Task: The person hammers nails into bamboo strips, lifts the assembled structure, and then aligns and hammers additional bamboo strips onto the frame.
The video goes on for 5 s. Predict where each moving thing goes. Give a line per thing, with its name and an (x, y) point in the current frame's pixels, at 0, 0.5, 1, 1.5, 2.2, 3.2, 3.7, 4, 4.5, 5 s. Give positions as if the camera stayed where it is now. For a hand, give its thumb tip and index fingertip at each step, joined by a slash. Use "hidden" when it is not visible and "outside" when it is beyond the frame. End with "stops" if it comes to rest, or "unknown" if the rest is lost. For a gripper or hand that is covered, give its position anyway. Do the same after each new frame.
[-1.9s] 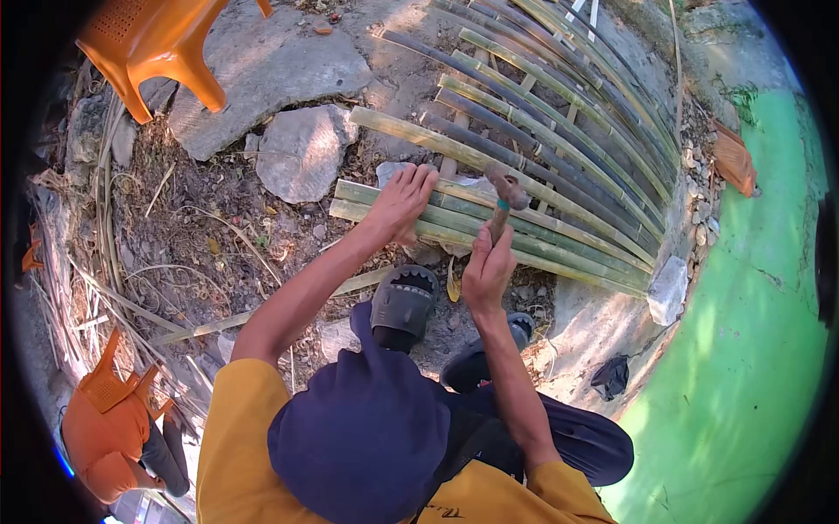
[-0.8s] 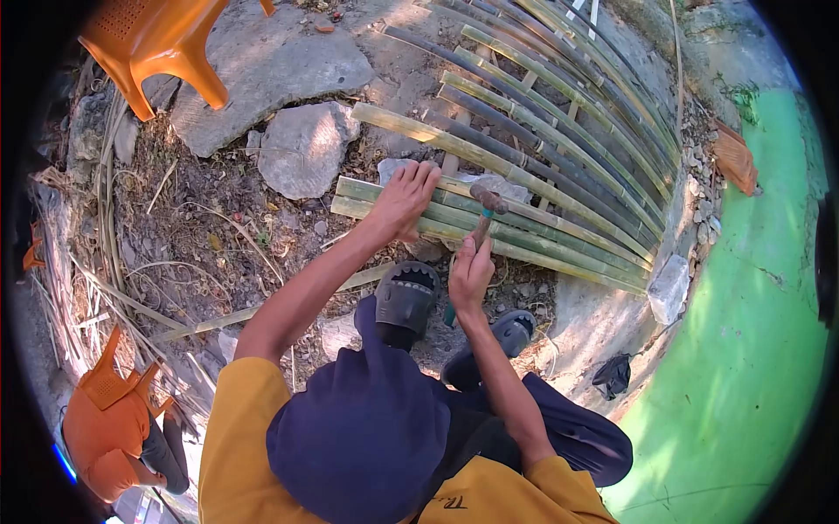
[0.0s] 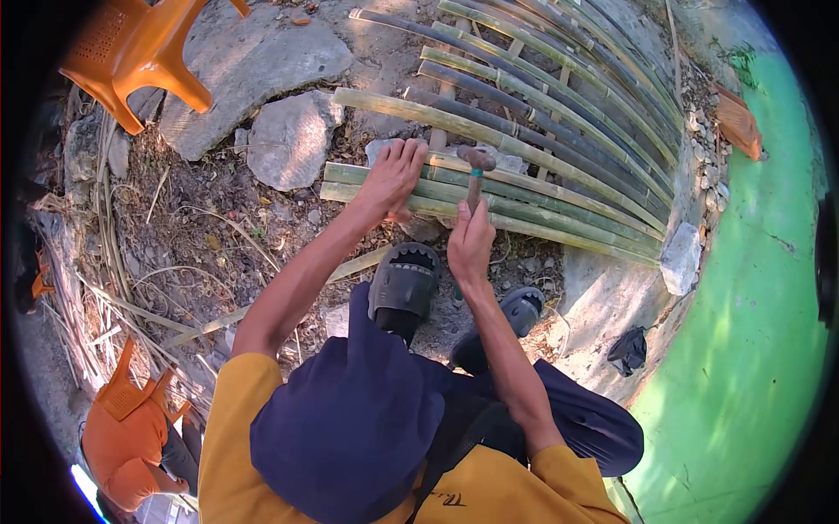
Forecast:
hammer with teal handle: (475, 186) (484, 202) (509, 202) (503, 200) (489, 194) (461, 187) (494, 208) (494, 192) (457, 191) (492, 202)
left hand: (398, 195)/(422, 141) (419, 198)/(423, 137) (438, 120)/(423, 134) (444, 148)/(417, 154) (429, 131)/(418, 149) stops
right hand: (460, 201)/(462, 203) (473, 216)/(472, 216) (498, 211)/(493, 213) (493, 211)/(490, 214) (481, 209)/(481, 212) (455, 203)/(459, 203) (474, 210)/(473, 212) (471, 202)/(471, 204) (454, 204)/(458, 204) (464, 208)/(467, 206)

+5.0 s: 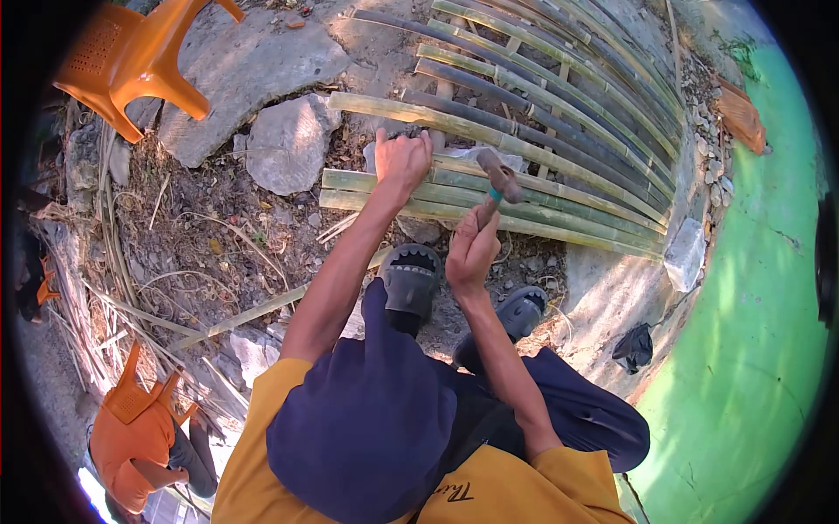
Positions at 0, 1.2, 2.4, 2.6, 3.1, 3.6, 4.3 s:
hammer with teal handle: (490, 203) (472, 191) (474, 186) (485, 203) (460, 200) (477, 206) (467, 198)
left hand: (428, 130)/(415, 153) (428, 131)/(416, 154) (421, 146)/(411, 149) stops
right hand: (462, 209)/(465, 207) (466, 204)/(466, 206) (468, 188)/(455, 188) (490, 204)/(467, 199) (463, 205)/(442, 210) (480, 208)/(460, 211) (469, 200)/(451, 207)

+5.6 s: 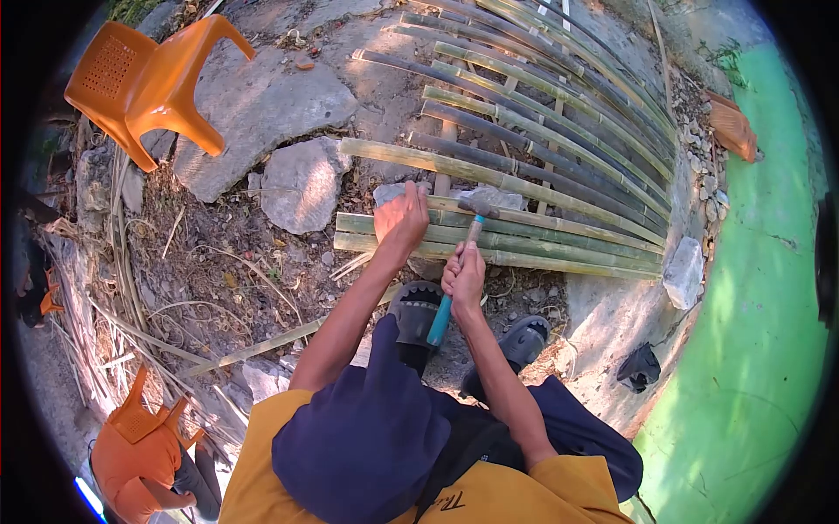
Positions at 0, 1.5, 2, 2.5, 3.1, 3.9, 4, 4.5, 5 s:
hammer with teal handle: (471, 237) (462, 232) (471, 234) (508, 241) (463, 240) (470, 230) (483, 239) (476, 227) (463, 238)
right hand: (467, 238)/(453, 249) (457, 248)/(460, 249) (464, 246)/(468, 246) (501, 247)/(482, 248) (465, 236)/(451, 251) (466, 244)/(468, 247) (475, 251)/(476, 253) (468, 241)/(471, 241) (458, 253)/(465, 252)

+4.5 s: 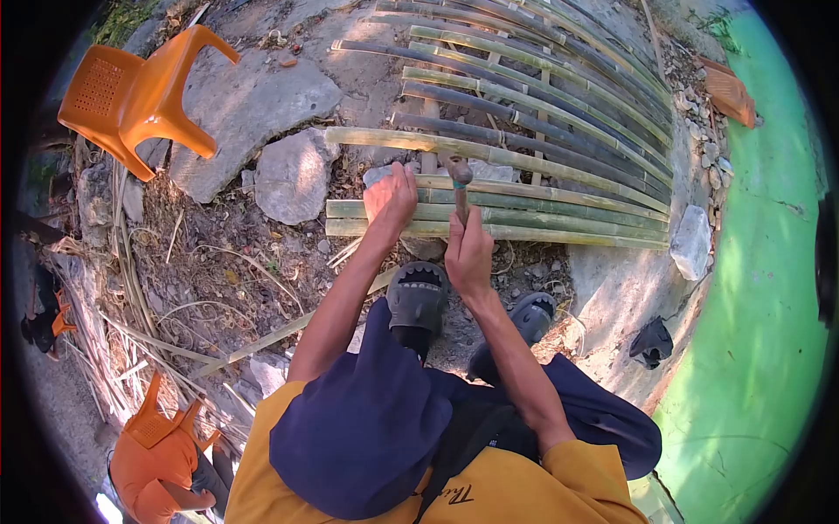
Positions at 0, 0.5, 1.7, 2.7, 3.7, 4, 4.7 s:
hammer with teal handle: (461, 199) (449, 217) (457, 210) (430, 200) (395, 209) (385, 215) (709, 280)
left hand: (409, 163)/(399, 175) (409, 162)/(399, 174) (409, 163)/(399, 173) (408, 163)/(399, 173) (404, 165)/(396, 168) (405, 166)/(397, 167) (449, 226)/(436, 173)
right hand: (455, 213)/(458, 213) (449, 228)/(456, 227) (457, 220)/(462, 221) (446, 210)/(452, 215) (443, 213)/(450, 210) (448, 213)/(457, 215) (651, 238)/(660, 239)

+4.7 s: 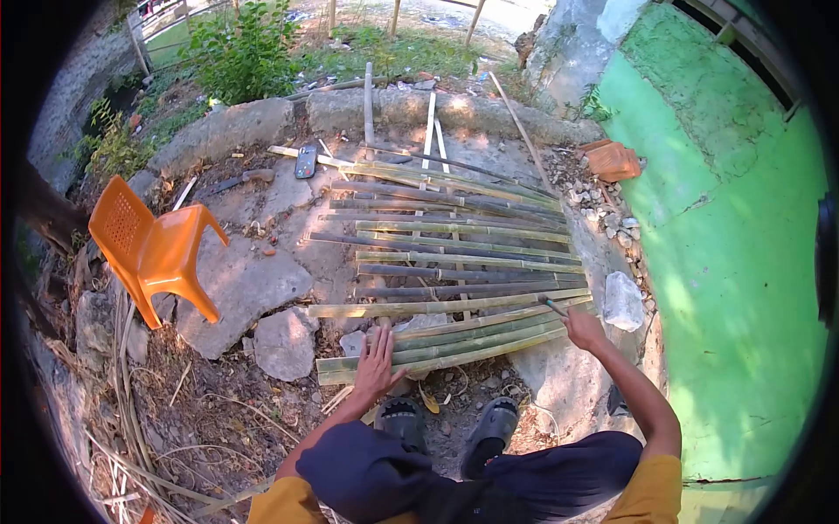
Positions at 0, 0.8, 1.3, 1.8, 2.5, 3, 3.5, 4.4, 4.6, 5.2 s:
hammer with teal handle: (557, 309) (569, 394) (605, 391) stops
bamboo slat panel: (446, 267) (446, 267) (446, 267) (446, 267) (446, 267) (452, 257) (447, 256) (423, 256) (410, 258) (400, 271)
left hand: (409, 363)/(391, 328) (324, 376)/(302, 366) (322, 368)/(316, 373) (323, 366)/(301, 367) (337, 374)/(334, 372) (364, 368)/(366, 367) (352, 367)/(343, 363) (309, 344)/(298, 338) (288, 344)/(280, 335) (274, 391)/(271, 383)
right hand: (562, 316)/(571, 313) (565, 418)/(571, 420) (591, 400)/(601, 397) (593, 299)/(597, 302) (600, 293)/(598, 303) (596, 298)/(596, 307) (594, 302)/(594, 311) (577, 317)/(576, 326) (566, 319)/(564, 327) (559, 320)/(562, 326)

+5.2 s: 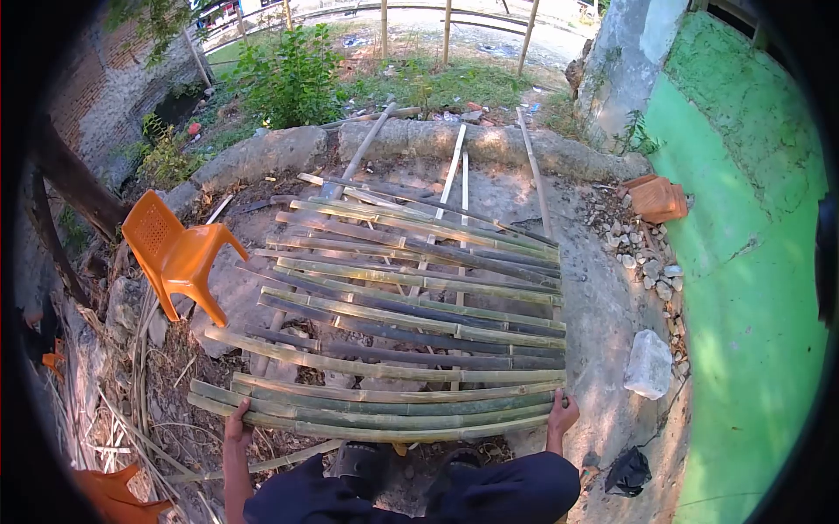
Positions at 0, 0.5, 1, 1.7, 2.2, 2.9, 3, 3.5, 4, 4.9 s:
bamboo slat panel: (404, 309) (409, 305) (397, 309) (371, 314) (350, 311) (344, 302) (342, 299) (332, 305) (331, 294) (321, 259)
orange plastic chair: (178, 257) (178, 257) (178, 257) (178, 257) (177, 255) (169, 244) (172, 240) (166, 258) stops
left hand: (245, 396)/(248, 389) (248, 387)/(253, 383) (229, 381)/(235, 379) (207, 389)/(214, 385) (197, 386)/(201, 382) (182, 386)/(183, 377) (176, 385)/(176, 374) (190, 388)/(184, 377) (172, 392)/(163, 375) (100, 334)/(107, 305)
right hand: (558, 385)/(563, 391) (549, 364)/(559, 370) (529, 376)/(540, 382) (497, 378)/(508, 385) (493, 382)/(504, 386) (486, 382)/(506, 367) (487, 383)/(507, 366) (496, 392)/(513, 373) (506, 387)/(516, 374) (475, 398)/(481, 374)

